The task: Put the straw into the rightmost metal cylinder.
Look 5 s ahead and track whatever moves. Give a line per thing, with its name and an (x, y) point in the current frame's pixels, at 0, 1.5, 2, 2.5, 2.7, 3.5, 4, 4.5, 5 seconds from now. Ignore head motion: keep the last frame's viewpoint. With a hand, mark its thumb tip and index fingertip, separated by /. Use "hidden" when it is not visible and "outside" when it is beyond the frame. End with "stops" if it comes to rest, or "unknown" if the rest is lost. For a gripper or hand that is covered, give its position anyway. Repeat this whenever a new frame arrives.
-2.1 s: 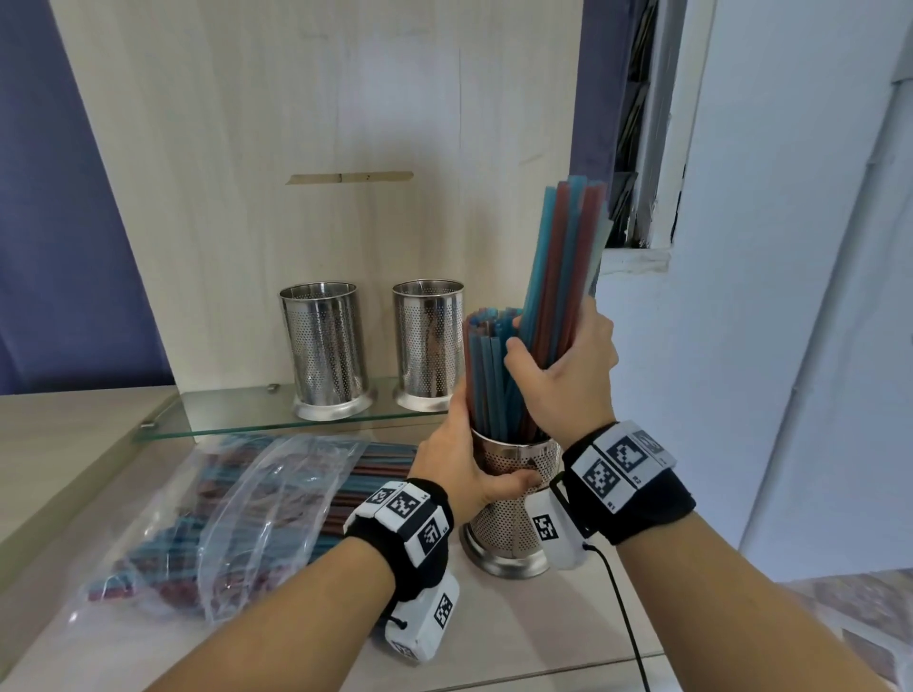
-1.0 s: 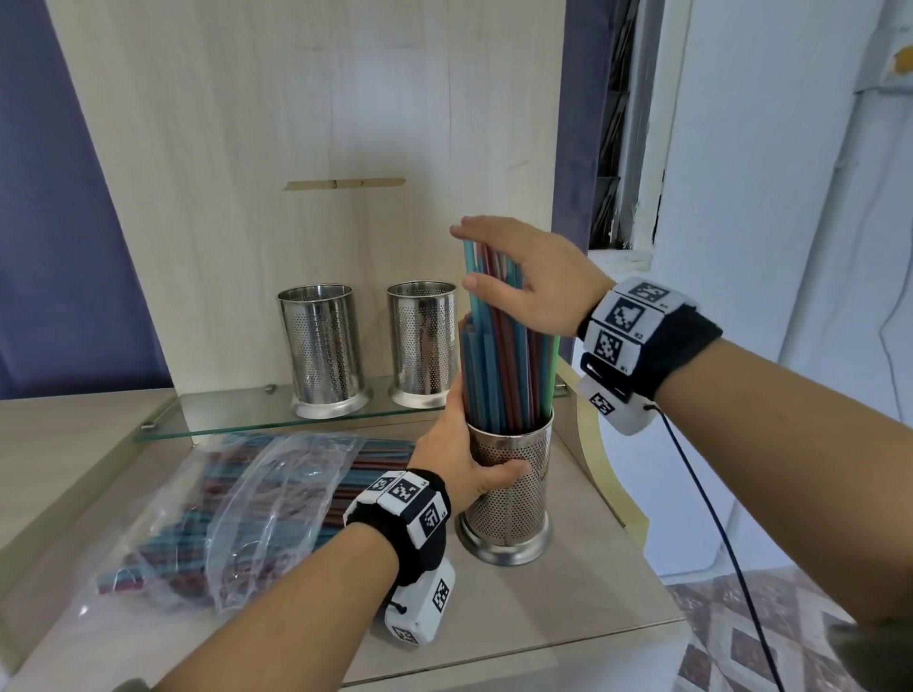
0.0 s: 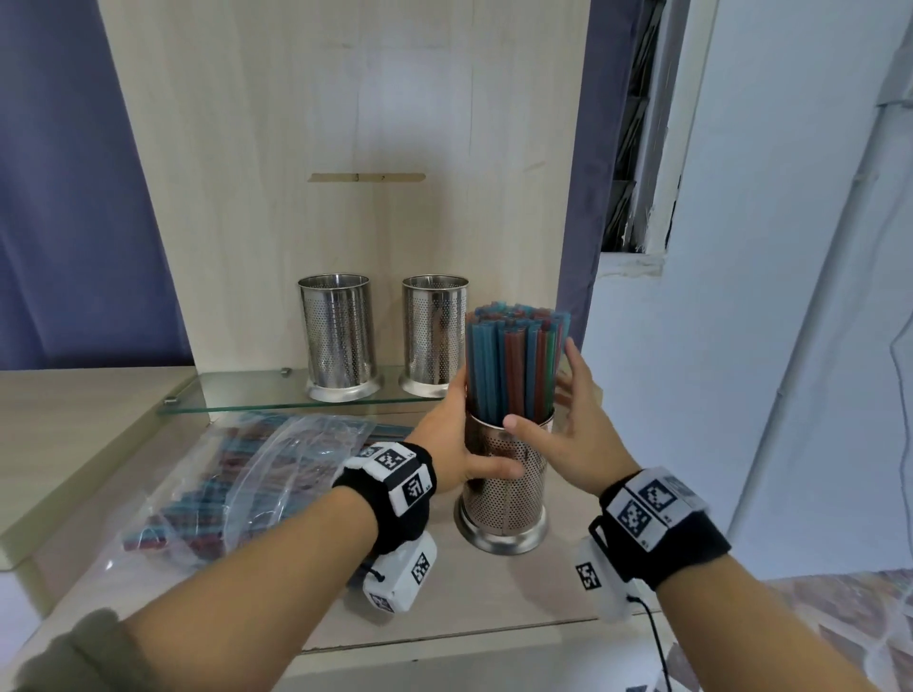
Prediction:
perforated metal cylinder: (505, 482) (502, 481) (501, 484) (500, 485) (485, 483) stops
bunch of blue and red straws: hidden (374, 477) (413, 409) (375, 341) (399, 359) (494, 445) (505, 465) stops
left hand: (527, 467)/(480, 355) (379, 494)/(404, 448) (431, 418)/(449, 355) (408, 299)/(392, 227) (422, 297)/(409, 232) (414, 307)/(439, 269) (366, 550)/(384, 458) (391, 509)/(407, 448) (390, 476)/(427, 420)
right hand: (503, 420)/(557, 337) (493, 453)/(532, 387) (492, 457)/(528, 387) (489, 432)/(565, 342) (384, 458)/(462, 326) (457, 438)/(469, 451) (471, 461)/(475, 467) stops

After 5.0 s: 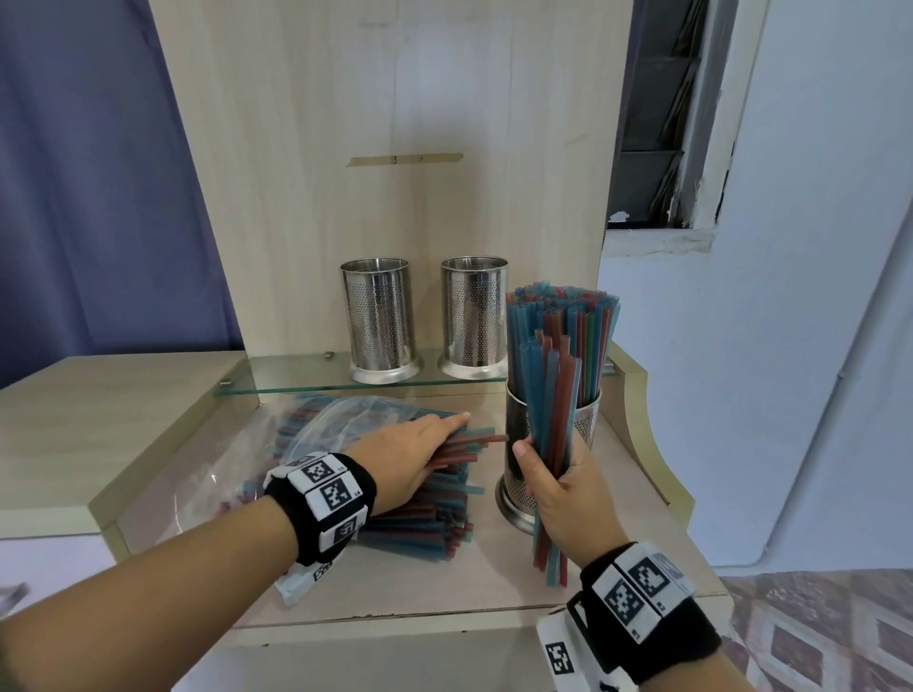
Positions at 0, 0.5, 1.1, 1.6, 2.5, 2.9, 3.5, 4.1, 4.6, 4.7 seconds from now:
perforated metal cylinder: (531, 461) (531, 461) (531, 461) (531, 461) (554, 467) (554, 464) (549, 464) stops
bunch of blue and red straws: (551, 449) (547, 439) (523, 401) (520, 413) (717, 251) (683, 251) (662, 262) (677, 269) (608, 266) (614, 273)
left hand: (435, 454)/(470, 400) (501, 331)/(492, 253) (503, 322)/(512, 280) (556, 309)/(547, 263) (582, 445)/(510, 327) (582, 432)/(511, 333) (580, 434)/(506, 334) stops
right hand: (517, 445)/(522, 447) (497, 436)/(515, 421) (477, 446)/(500, 412) (487, 452)/(515, 385) (645, 257)/(673, 247) (622, 258)/(653, 253) (606, 271)/(645, 253) (622, 275)/(658, 253) (566, 293)/(596, 272) (572, 295)/(601, 274)

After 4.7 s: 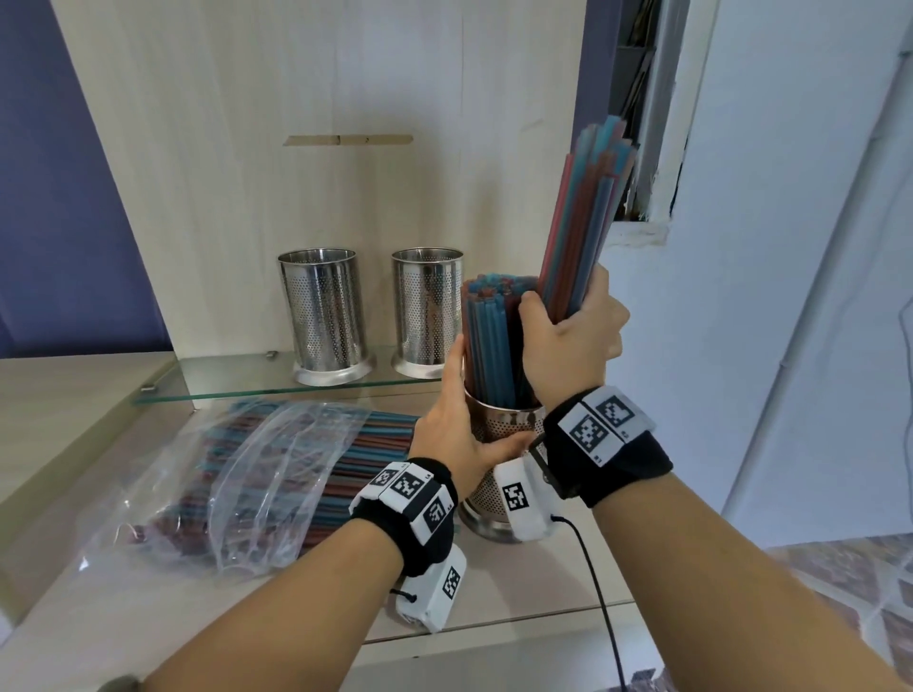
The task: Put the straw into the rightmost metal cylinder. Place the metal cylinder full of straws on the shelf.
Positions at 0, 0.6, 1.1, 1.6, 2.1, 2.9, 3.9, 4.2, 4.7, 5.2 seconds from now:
perforated metal cylinder: (502, 471) (507, 468) (506, 465) (505, 465) (505, 466) (504, 467) (497, 473) (494, 473) (534, 334) (522, 309)
bunch of blue and red straws: (571, 265) (528, 281) (528, 281) (532, 305) (529, 361) (522, 358) hidden hidden hidden hidden
left hand: (533, 434)/(457, 331) (532, 435)/(456, 328) (525, 435)/(454, 328) (526, 437)/(455, 330) (529, 437)/(456, 329) (528, 437)/(459, 330) (418, 439)/(395, 346) (335, 488)/(325, 423) (337, 501)/(330, 441) (336, 498)/(332, 441)
right hand: (528, 289)/(558, 267) (491, 303)/(538, 256) (507, 199)/(532, 91) (513, 173)/(494, 173) (508, 255)/(494, 256) (507, 316)/(494, 244) (488, 434)/(524, 337) (468, 444)/(512, 373) (515, 284)/(567, 249) (495, 270)/(553, 243)

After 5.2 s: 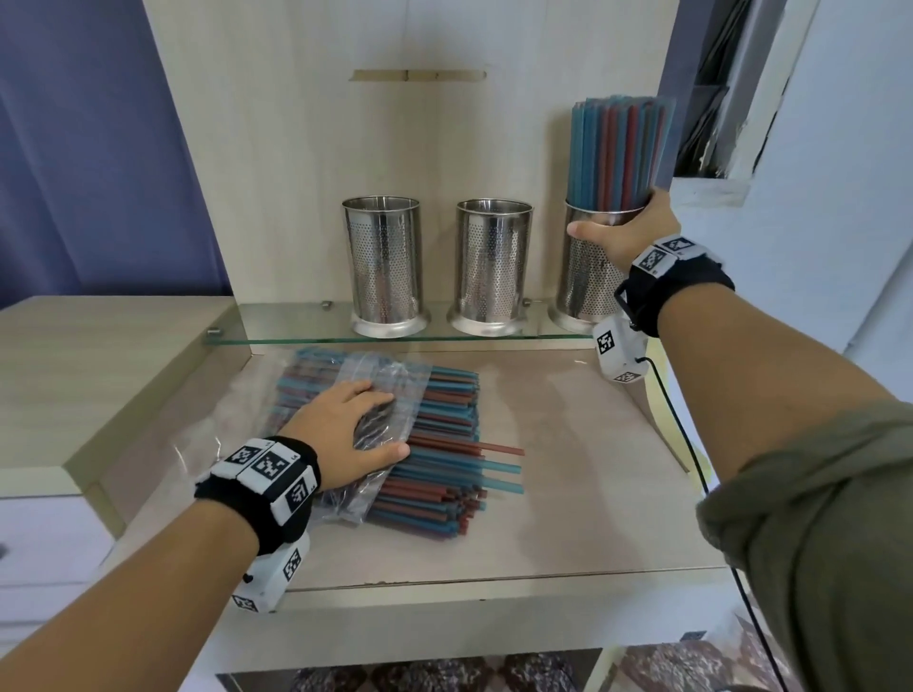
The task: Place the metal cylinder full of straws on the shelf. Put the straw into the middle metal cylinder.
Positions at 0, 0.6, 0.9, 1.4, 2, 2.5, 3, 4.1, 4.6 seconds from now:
perforated metal cylinder: (491, 267) (491, 267) (491, 267) (491, 267) (533, 336) (596, 425) (591, 422) (594, 422) (602, 426)
bunch of blue and red straws: hidden hidden hidden hidden hidden hidden (445, 453) (457, 416) (475, 297)
left hand: (408, 447)/(393, 393) (405, 446)/(391, 393) (406, 446)/(393, 394) (413, 447)/(393, 393) (408, 445)/(392, 392) (409, 446)/(391, 395) (457, 492)/(449, 426) (471, 427)/(493, 384) (507, 318)/(506, 266)
right hand: (569, 225)/(630, 198) (574, 238)/(641, 223) (567, 243)/(638, 227) (461, 231)/(530, 177) (507, 306)/(579, 240) (581, 409)/(633, 332) (579, 414)/(629, 339) (584, 418)/(623, 336) (589, 389)/(641, 300)

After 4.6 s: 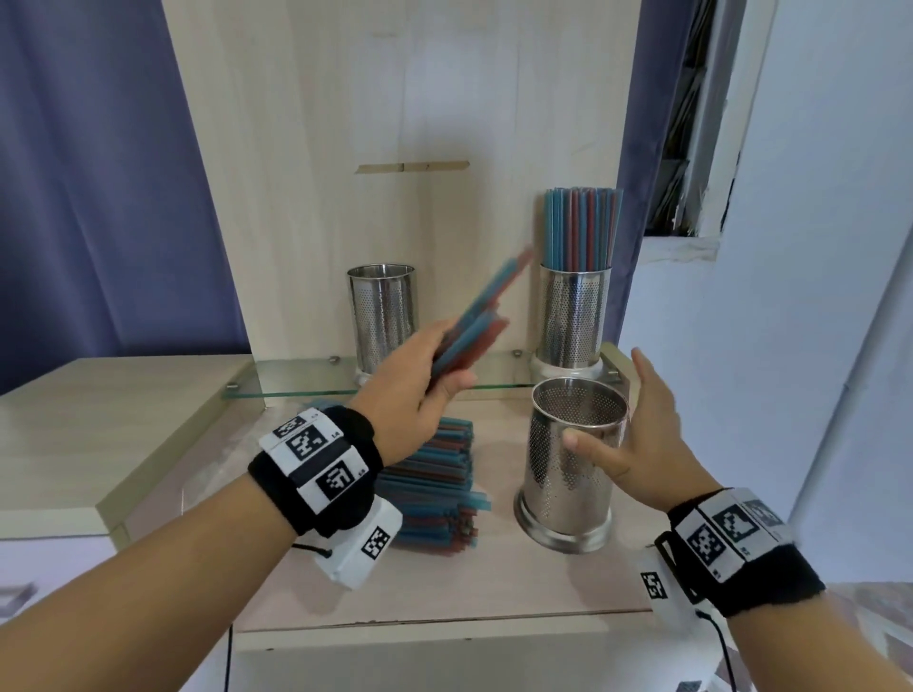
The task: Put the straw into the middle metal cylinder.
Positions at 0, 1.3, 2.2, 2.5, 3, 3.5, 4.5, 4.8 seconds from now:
bunch of blue and red straws: (449, 351) (460, 370) (579, 412) (579, 430) (566, 428) (559, 414) (490, 377) (489, 406)
left hand: (476, 368)/(476, 324) (455, 220)/(433, 156) (430, 544)/(446, 451) (435, 519)/(445, 440) (468, 448)/(481, 387) (480, 311)/(447, 229) (524, 283)/(430, 160) (506, 273)/(515, 241)
right hand: (555, 430)/(604, 349) (438, 423)/(473, 332) (541, 434)/(567, 371) (542, 453)/(571, 386) (530, 452)/(561, 385) (515, 447)/(552, 372) (474, 440)/(516, 344) (467, 459)/(517, 359)

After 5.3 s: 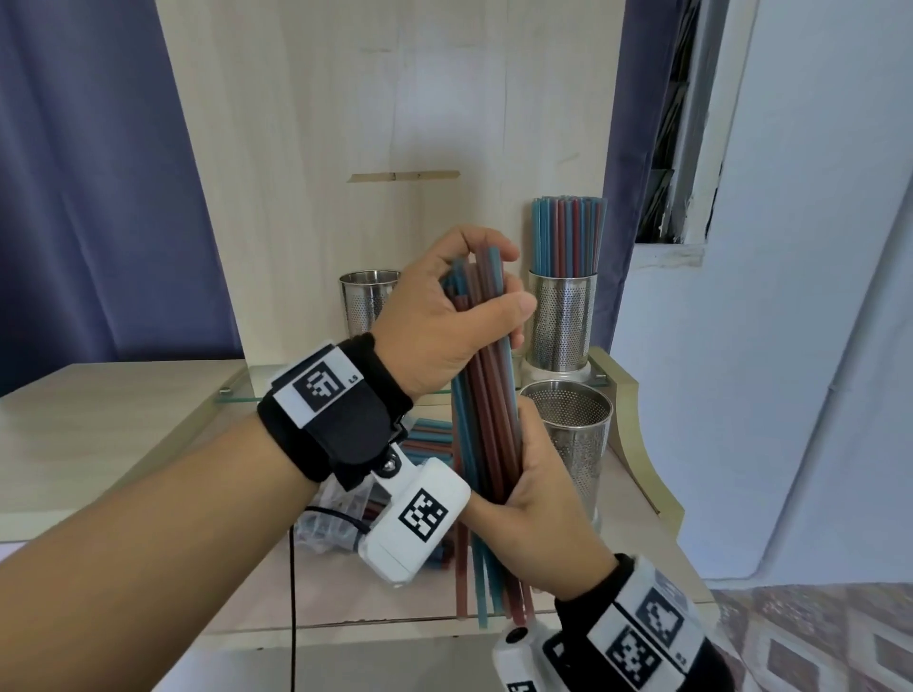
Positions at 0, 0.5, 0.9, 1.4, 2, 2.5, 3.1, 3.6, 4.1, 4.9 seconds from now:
perforated metal cylinder: (571, 449) (571, 449) (565, 462) (560, 462) (556, 462) (553, 464) (551, 466) (550, 465) (554, 457) (554, 457)
bunch of blue and red straws: (489, 428) (635, 331) (674, 242) (578, 357) (539, 380) stops
bunch of blue and red straws: hidden hidden hidden hidden hidden (420, 511) (426, 480) (440, 347) (437, 343) (434, 379)
left hand: (524, 306)/(512, 266) (523, 395)/(493, 330) (590, 462)/(540, 373) (579, 467)/(544, 378) (511, 473)/(500, 377) (420, 540)/(433, 468) (428, 484)/(449, 436) (460, 357)/(460, 329) (470, 331)/(481, 344) (443, 178)/(420, 183)
right hand: (430, 475)/(462, 398) (571, 364)/(602, 333) (609, 267)/(628, 255) (544, 399)/(540, 378) (536, 445)/(582, 372) (537, 450)/(582, 376) (536, 453)/(578, 376) (535, 437)/(598, 346) (442, 441)/(491, 355) (440, 464)/(447, 420)

